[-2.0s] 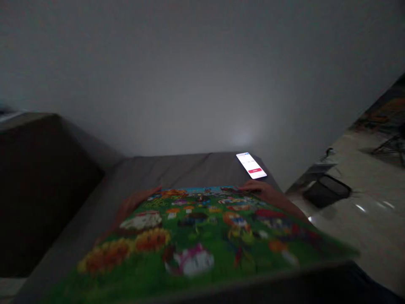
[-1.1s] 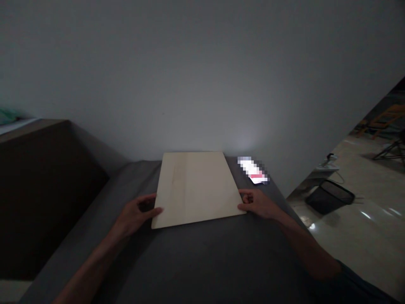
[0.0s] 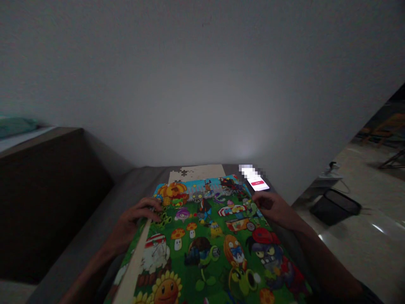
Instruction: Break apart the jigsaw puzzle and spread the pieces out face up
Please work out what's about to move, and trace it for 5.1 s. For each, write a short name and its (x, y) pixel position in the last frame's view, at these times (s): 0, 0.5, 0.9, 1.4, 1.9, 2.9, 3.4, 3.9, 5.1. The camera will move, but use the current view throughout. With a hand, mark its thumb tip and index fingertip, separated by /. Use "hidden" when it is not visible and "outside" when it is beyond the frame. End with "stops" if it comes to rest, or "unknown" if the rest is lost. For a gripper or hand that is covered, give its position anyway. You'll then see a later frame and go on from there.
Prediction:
wooden puzzle board with cartoon picture sheet: (204, 241) (196, 235) (201, 243) (203, 248) (209, 260) (204, 282) (208, 282) (205, 280) (205, 280)
jigsaw puzzle pieces: (197, 172) (197, 172) (197, 172) (197, 172) (197, 172) (197, 172) (197, 172) (197, 172) (199, 191)
left hand: (157, 230)/(157, 225) (159, 216)/(155, 200) (169, 205)/(162, 192) (164, 204)/(165, 202) (182, 225)/(186, 208) (190, 241)/(194, 224) (190, 236)/(194, 220) (160, 197)/(162, 192) (172, 184)/(179, 185)
right hand: (251, 210)/(253, 206) (247, 193)/(243, 187) (238, 210)/(238, 183) (238, 204)/(240, 187) (234, 213)/(232, 199) (234, 238)/(238, 229) (236, 232)/(239, 217) (240, 192)/(239, 186) (219, 188)/(215, 190)

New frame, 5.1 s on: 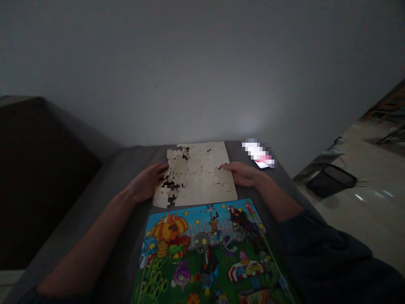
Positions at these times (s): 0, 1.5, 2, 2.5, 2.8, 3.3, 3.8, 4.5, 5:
left hand: (166, 165)/(174, 166) (190, 185)/(190, 169) (188, 176)/(188, 165) (199, 184)/(199, 185) (188, 175)/(189, 178) (175, 175)/(176, 165) (188, 210)/(196, 191) (184, 177)/(185, 175) (187, 172)/(180, 157)
right hand: (220, 169)/(216, 171) (219, 146)/(225, 154) (213, 176)/(215, 176) (205, 184)/(205, 182) (215, 176)/(212, 169) (217, 191)/(221, 169) (223, 180)/(223, 163) (225, 160)/(225, 151) (216, 173)/(216, 157)

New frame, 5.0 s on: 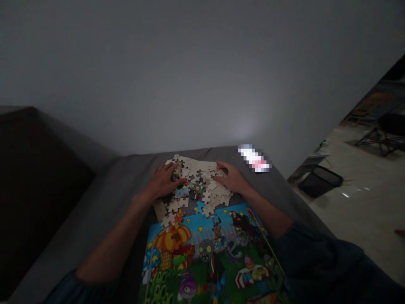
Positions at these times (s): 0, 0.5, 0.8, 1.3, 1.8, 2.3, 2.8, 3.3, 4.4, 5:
jigsaw puzzle pieces: (196, 183) (193, 187) (194, 187) (191, 190) (191, 191) (191, 192) (190, 192) (193, 191) (197, 189) (191, 192)
left hand: (186, 179)/(178, 165) (183, 170)/(183, 164) (182, 166)/(181, 160) (178, 163)/(178, 156) (182, 171)/(186, 167) (196, 170)/(193, 164) (185, 165)/(186, 165) (196, 188)/(190, 166) (196, 185)/(200, 172) (186, 166)/(186, 164)
right hand: (215, 179)/(214, 163) (215, 168)/(215, 158) (210, 178)/(211, 165) (214, 170)/(210, 164) (211, 180)/(205, 169) (198, 178)/(196, 178) (202, 177)/(202, 174) (207, 204)/(207, 179) (206, 184)/(199, 171) (212, 176)/(203, 176)

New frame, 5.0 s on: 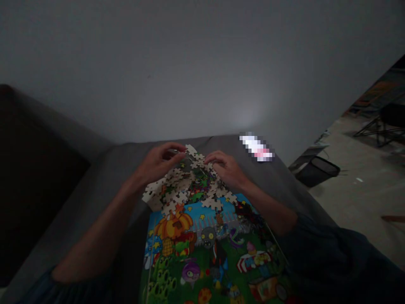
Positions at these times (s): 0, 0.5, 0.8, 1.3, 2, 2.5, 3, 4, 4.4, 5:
jigsaw puzzle pieces: (192, 181) (185, 187) (188, 186) (191, 185) (194, 184) (191, 182) (194, 180) stops
left hand: (186, 154)/(185, 152) (162, 138)/(170, 140) (161, 140)/(169, 143) (170, 166)/(172, 163) (175, 183)/(175, 176) (184, 196)/(175, 177) (187, 177)/(189, 154) (183, 175)/(189, 167) (180, 168)/(184, 168) (187, 168)/(188, 165)
right hand: (213, 164)/(204, 164) (187, 158)/(179, 153) (197, 147)/(187, 152) (204, 165)/(196, 162) (206, 170)/(191, 166) (193, 192)/(195, 164) (196, 167)/(190, 157) (205, 178)/(191, 170) (205, 167)/(199, 167) (209, 195)/(197, 179)

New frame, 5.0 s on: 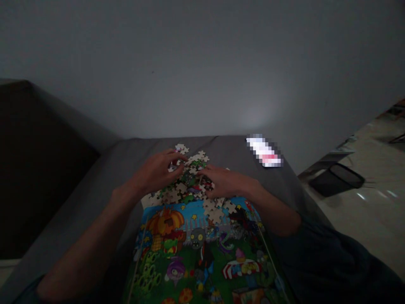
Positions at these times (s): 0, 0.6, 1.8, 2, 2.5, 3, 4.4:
left hand: (184, 166)/(187, 163) (187, 206)/(187, 198) (190, 195)/(188, 194) (183, 194)/(181, 191) (187, 204)/(188, 195) (189, 206)/(196, 198) (178, 195)/(172, 185)
right hand: (205, 195)/(195, 177) (218, 222)/(189, 177) (220, 182)/(212, 176) (199, 192)/(198, 166) (210, 173)/(199, 161) (206, 192)/(203, 166) (199, 164)/(194, 157)

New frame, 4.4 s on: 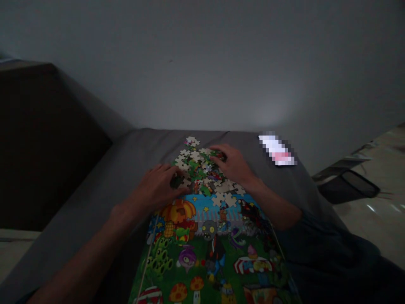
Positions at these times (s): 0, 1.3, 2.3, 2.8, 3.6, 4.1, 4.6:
left hand: (189, 187)/(182, 177) (175, 185)/(170, 168) unknown
right hand: (211, 158)/(206, 150) (205, 167)/(210, 150) (206, 162)/(208, 151) (217, 153)/(214, 151) (222, 184)/(218, 168) (217, 164)/(211, 161) (206, 185)/(213, 158)

